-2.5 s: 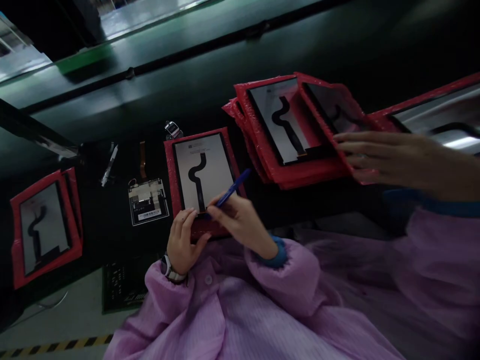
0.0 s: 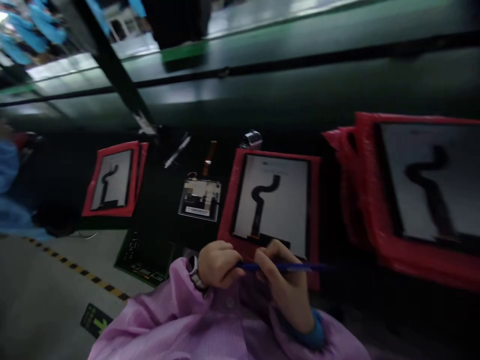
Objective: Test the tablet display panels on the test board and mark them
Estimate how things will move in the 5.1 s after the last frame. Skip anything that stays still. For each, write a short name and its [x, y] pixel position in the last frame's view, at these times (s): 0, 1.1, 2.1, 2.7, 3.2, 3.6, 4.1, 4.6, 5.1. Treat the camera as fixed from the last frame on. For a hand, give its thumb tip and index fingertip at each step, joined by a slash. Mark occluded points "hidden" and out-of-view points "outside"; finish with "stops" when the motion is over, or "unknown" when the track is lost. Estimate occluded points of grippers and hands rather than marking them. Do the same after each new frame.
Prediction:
blue pen: [285, 267] [304, 301] [227, 163] [232, 154] stops
orange test board flex cable: [209, 158] [209, 158] [209, 158] [210, 150] [203, 141] [216, 149] [232, 178] [238, 185] [239, 187]
left hand: [246, 278]/[240, 267] [275, 316]/[264, 309] [223, 175]/[222, 175] [209, 162]/[202, 153] [208, 140]/[211, 145] [220, 149]/[223, 147] [236, 176]/[232, 183] [240, 184]/[237, 190] [242, 183]/[237, 191]
right hand: [257, 249]/[270, 269] [263, 284]/[231, 262] [295, 166]/[284, 166] [255, 201]/[267, 169] [253, 194]/[265, 156] [271, 175]/[248, 175] [249, 189]/[251, 199] [248, 188]/[248, 196] [247, 188]/[247, 196]

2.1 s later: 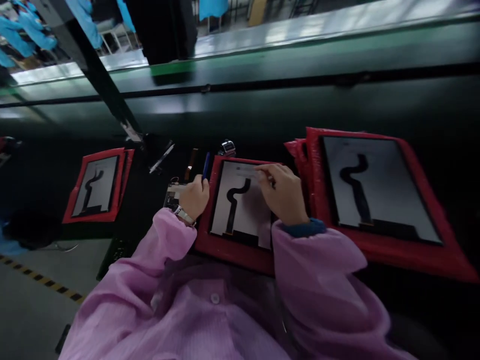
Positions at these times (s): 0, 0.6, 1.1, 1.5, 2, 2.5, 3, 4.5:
orange test board flex cable: [191, 164] [193, 158] [184, 150] [195, 157] [211, 183] [217, 189] [218, 191] [195, 184]
left hand: [203, 180]/[203, 181] [192, 169]/[186, 160] [189, 149]/[192, 153] [199, 157]/[202, 155] [213, 180]/[210, 187] [217, 188]/[215, 194] [219, 187]/[215, 194] [193, 215]/[199, 204]
right hand: [261, 172]/[253, 172] [231, 203]/[242, 175] [228, 197]/[237, 164] [240, 179]/[224, 180] [224, 191]/[226, 201] [223, 191]/[224, 199] [223, 191]/[224, 199] [260, 171]/[242, 176]

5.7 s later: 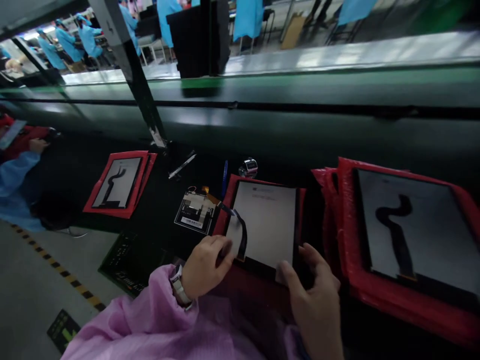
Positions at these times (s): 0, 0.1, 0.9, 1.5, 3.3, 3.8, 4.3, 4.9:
tablet display panel with black flex cable: [263, 226] [261, 229] [217, 204] [207, 194] [244, 192] [238, 193] [240, 196] [239, 201]
left hand: [232, 254]/[234, 244] [228, 257]/[233, 249] [218, 190]/[222, 180] [191, 184]/[197, 181] [205, 190]/[217, 190] [201, 193]/[218, 190] [202, 195]/[209, 195] [196, 197]/[206, 198]
right hand: [282, 259]/[298, 245] [283, 265]/[299, 244] [226, 242]/[239, 217] [236, 236]/[242, 214] [303, 280]/[303, 248] [253, 249]/[259, 254] [357, 242]/[355, 216] [329, 163]/[323, 170]

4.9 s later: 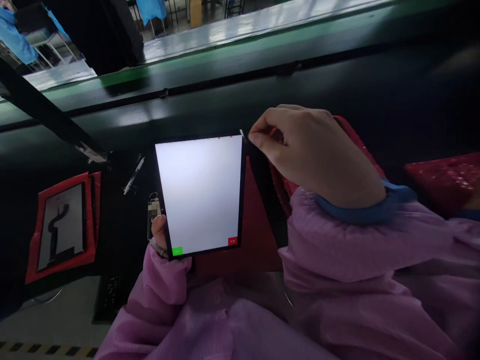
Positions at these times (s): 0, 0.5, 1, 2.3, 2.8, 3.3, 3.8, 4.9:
tablet display panel with black flex cable: [201, 196] [199, 195] [197, 193] hidden hidden [200, 196] [217, 204] [219, 207]
clear protective film: [203, 194] [228, 227] [190, 189] [231, 197] [227, 199] [213, 169] [225, 187] [208, 203]
right hand: [256, 137]/[254, 144] [280, 242]/[289, 263] [240, 182]/[240, 189] [220, 156]/[233, 208] unknown

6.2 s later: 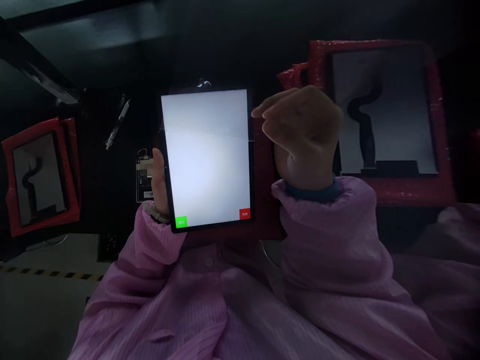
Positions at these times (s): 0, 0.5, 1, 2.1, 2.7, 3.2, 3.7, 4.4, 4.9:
tablet display panel with black flex cable: [208, 160] [206, 163] [207, 162] [223, 193] [227, 197] [230, 191] [245, 189] [243, 184] [225, 174]
clear protective film: [209, 130] [207, 156] hidden hidden hidden hidden hidden hidden hidden
left hand: [152, 148]/[192, 142] [151, 147]/[201, 138] [157, 145]/[203, 138] [242, 164]/[229, 135] [168, 198]/[168, 187] [172, 197]/[175, 182] [173, 199]/[174, 183] [191, 214]/[191, 195] [191, 211]/[192, 192]
right hand: [258, 127]/[266, 125] [218, 196]/[210, 128] [206, 160]/[195, 154] [254, 185]/[212, 134] [263, 183]/[207, 143] [261, 173]/[206, 138] [262, 171]/[225, 146] [275, 160]/[277, 156] [255, 148]/[263, 139]

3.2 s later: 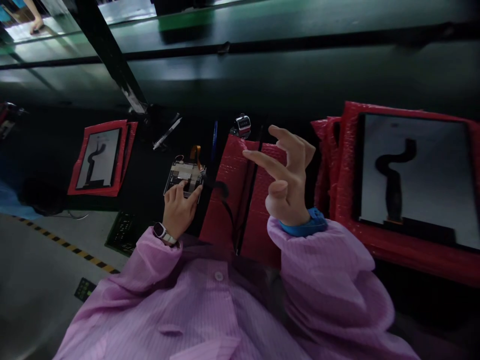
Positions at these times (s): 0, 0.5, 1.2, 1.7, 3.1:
tablet display panel with black flex cable: [248, 195] [261, 196] [261, 199] [247, 191] [250, 188]
orange test board flex cable: [196, 154] [196, 154] [196, 154] [196, 154] [211, 169]
left hand: [194, 197]/[200, 185] [194, 198]/[200, 185] [207, 215]/[211, 199] [208, 212]/[213, 197] [210, 174]/[208, 179]
right hand: [277, 182]/[239, 151] [277, 180]/[253, 159] [296, 184]/[299, 181] [281, 173]/[291, 168] [212, 178]/[213, 184]

